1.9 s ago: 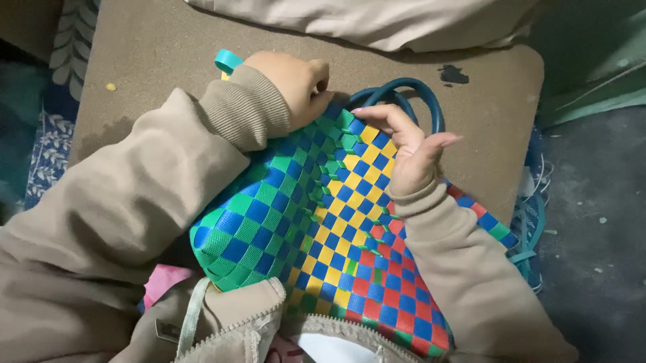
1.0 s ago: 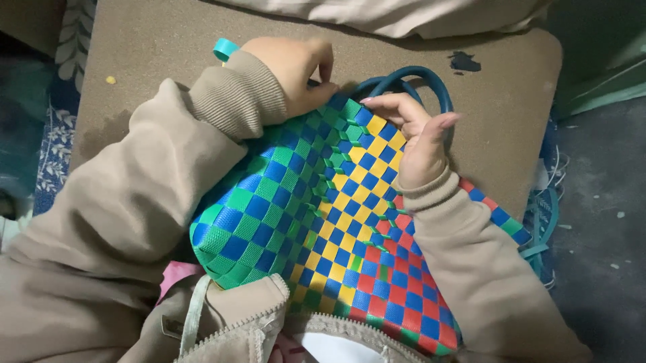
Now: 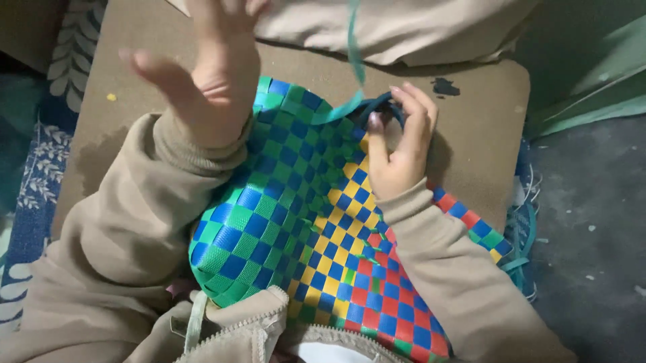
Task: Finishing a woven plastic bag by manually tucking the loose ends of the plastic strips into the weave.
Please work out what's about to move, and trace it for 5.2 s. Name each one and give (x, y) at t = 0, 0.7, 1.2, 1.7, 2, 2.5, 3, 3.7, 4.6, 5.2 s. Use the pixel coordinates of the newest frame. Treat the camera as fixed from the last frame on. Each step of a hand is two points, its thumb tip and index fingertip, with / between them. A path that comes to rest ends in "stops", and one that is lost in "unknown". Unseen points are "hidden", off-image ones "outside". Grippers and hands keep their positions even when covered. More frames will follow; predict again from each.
multicolored checkered woven bag: (333, 217) (325, 228) (326, 224) (328, 224) (318, 232) (314, 233) (332, 218) (321, 267) (344, 305) (342, 265)
long teal plastic strip: (305, 126) (436, 206) (441, 141) (552, 131) (448, 65) (239, 80) (147, 32) (27, 129) (48, 38) outside
right hand: (375, 119)/(389, 93) (330, 151)/(330, 141) (396, 134)/(360, 146) outside/(630, 178) (458, 135)/(431, 190) (331, 193)/(339, 196) (346, 146)/(340, 109) (321, 123)/(356, 125) (238, 210)/(299, 159) (247, 185)/(320, 166)

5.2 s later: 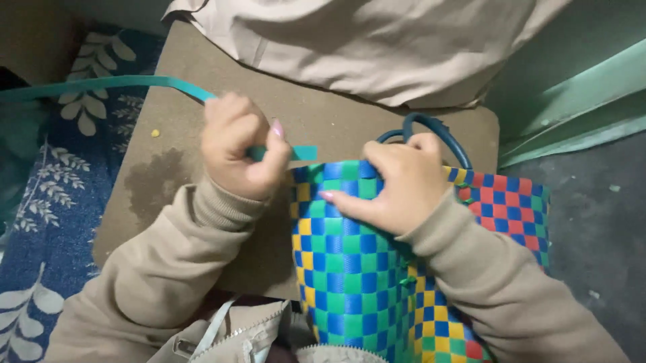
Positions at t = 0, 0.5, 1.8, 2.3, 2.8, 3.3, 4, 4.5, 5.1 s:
multicolored checkered woven bag: (404, 260) (406, 239) (443, 266) (432, 269) (363, 237) (362, 229) (366, 227) (365, 219) (367, 224)
long teal plastic strip: (141, 81) (146, 98) (193, 181) (144, 196) (141, 139) (140, 157) (156, 147) (164, 144) (170, 154)
left hand: (278, 126)/(252, 154) (291, 128)/(270, 153) (369, 209)/(369, 153) (339, 168)/(345, 140) (317, 154)/(315, 131) (293, 114)/(260, 82) (271, 142)/(290, 88) (301, 125)/(313, 101) (312, 131)/(306, 115)
right hand: (322, 199)/(378, 185) (353, 172)/(360, 145) (376, 180)/(372, 175) (394, 165)/(390, 170) (331, 137)/(323, 137) (307, 152)/(297, 119) (309, 166)/(298, 130) (307, 157)/(301, 125) (321, 148)/(331, 140)

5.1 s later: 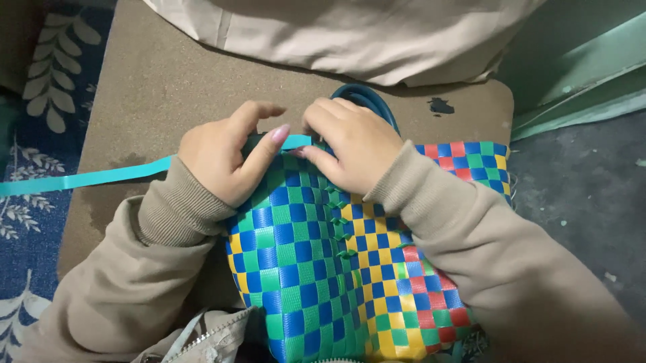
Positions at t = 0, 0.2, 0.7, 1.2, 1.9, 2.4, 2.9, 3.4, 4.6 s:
multicolored checkered woven bag: (355, 240) (357, 243) (357, 244) (362, 244) (366, 242) (369, 245) (378, 247) (380, 251) (371, 249)
long teal plastic strip: (101, 176) (101, 179) (96, 180) (95, 179) (93, 179) (121, 190) (132, 172) (118, 182) (127, 178)
left hand: (282, 133)/(278, 110) (285, 136)/(280, 124) (285, 133)/(278, 121) (285, 129)/(278, 121) (279, 134)/(286, 124) (286, 135)/(277, 121) (308, 177)/(317, 116) (294, 160)/(281, 161) (292, 160)/(306, 104)
right hand: (298, 150)/(310, 139) (303, 149)/(313, 141) (304, 153)/(303, 141) (313, 133)/(329, 148) (294, 137)/(304, 154) (370, 105)/(367, 125) (329, 122)/(343, 160) (307, 152)/(310, 171) (359, 79)/(357, 88)

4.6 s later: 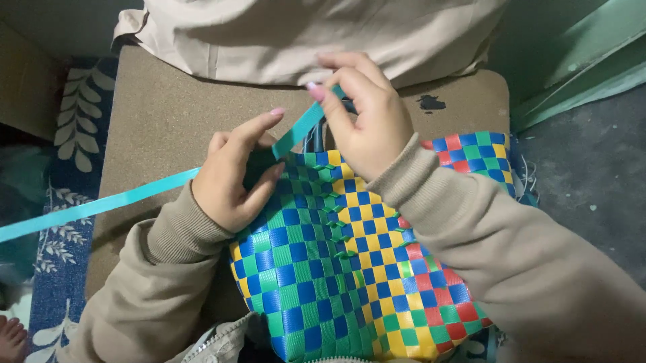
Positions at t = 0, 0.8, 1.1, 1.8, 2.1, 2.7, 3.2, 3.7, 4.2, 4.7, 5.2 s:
multicolored checkered woven bag: (358, 246) (360, 245) (359, 246) (356, 241) (352, 238) (351, 239) (352, 242) (355, 242) (358, 242) (362, 246) (371, 255)
long teal plastic strip: (121, 200) (123, 206) (125, 205) (124, 207) (120, 202) (114, 207) (112, 203) (115, 200) (102, 205) (102, 207) (90, 207)
left hand: (276, 170)/(278, 116) (277, 160)/(246, 99) (282, 163)/(254, 97) (232, 150)/(236, 99) (236, 150)/(237, 111) (239, 152)/(237, 110) (248, 153)/(246, 113) (280, 164)/(277, 131) (291, 179)/(296, 156) (299, 192)/(279, 180) (297, 185)/(293, 176)
right hand: (317, 87)/(320, 96) (287, 141)/(278, 128) (294, 139)/(281, 122) (285, 143)/(274, 120) (285, 150)/(274, 137) (284, 148)/(284, 134) (284, 151)/(286, 145) (285, 160)/(286, 146) (305, 177)/(298, 160) (321, 209)/(303, 170) (370, 189)/(355, 164)

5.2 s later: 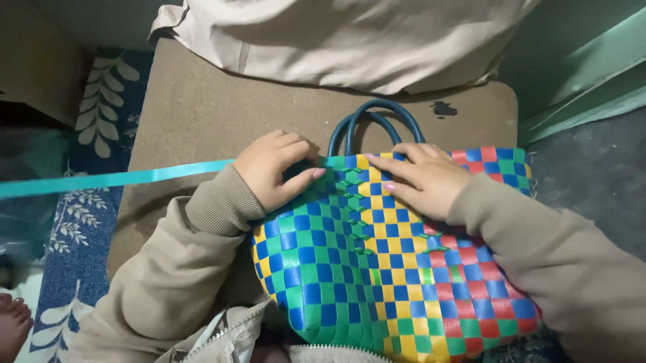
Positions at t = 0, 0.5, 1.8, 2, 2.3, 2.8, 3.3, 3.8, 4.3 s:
multicolored checkered woven bag: (386, 244) (394, 262) (382, 255) (383, 254) (382, 255) (382, 248) (382, 254) (379, 256) (386, 258)
long teal plastic strip: (136, 176) (182, 146) (202, 136) (203, 138) (209, 133) (213, 137) (219, 137) (208, 135) (201, 138)
left hand: (322, 173)/(318, 165) (332, 180)/(344, 151) (325, 178)/(339, 150) (324, 177)/(329, 158) (333, 178)/(340, 166) (338, 168)/(350, 139) (350, 169)/(348, 162) (331, 159)/(331, 170) (358, 139)/(341, 134)
right hand: (387, 183)/(373, 160) (406, 215)/(404, 177) (376, 204)/(361, 158) (379, 203)/(363, 160) (381, 202)/(361, 161) (381, 203)/(363, 164) (381, 202)/(360, 164) (377, 207)/(358, 169) (382, 183)/(373, 170)

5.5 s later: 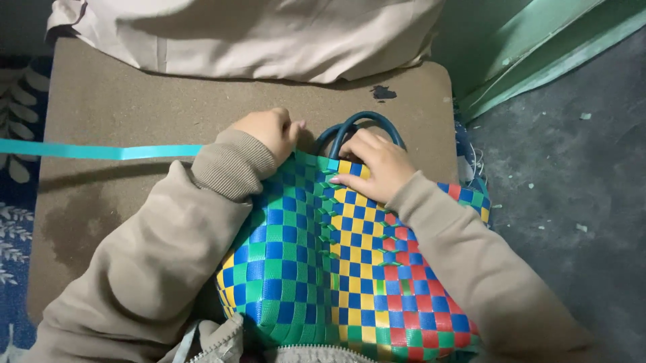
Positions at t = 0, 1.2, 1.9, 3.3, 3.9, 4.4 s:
long teal plastic strip: (119, 153) (113, 147) (117, 154) (114, 162) (32, 121) (73, 87)
left hand: (299, 122)/(288, 133) (303, 132)/(290, 128) (314, 133)/(292, 127) (299, 137)/(289, 121) (244, 95)/(201, 114) (242, 92)/(214, 104)
right hand: (336, 178)/(341, 158) (344, 175)/(338, 150) (340, 172)/(340, 168) (362, 167)/(350, 156) (355, 165)/(351, 160) (352, 187)/(351, 164)

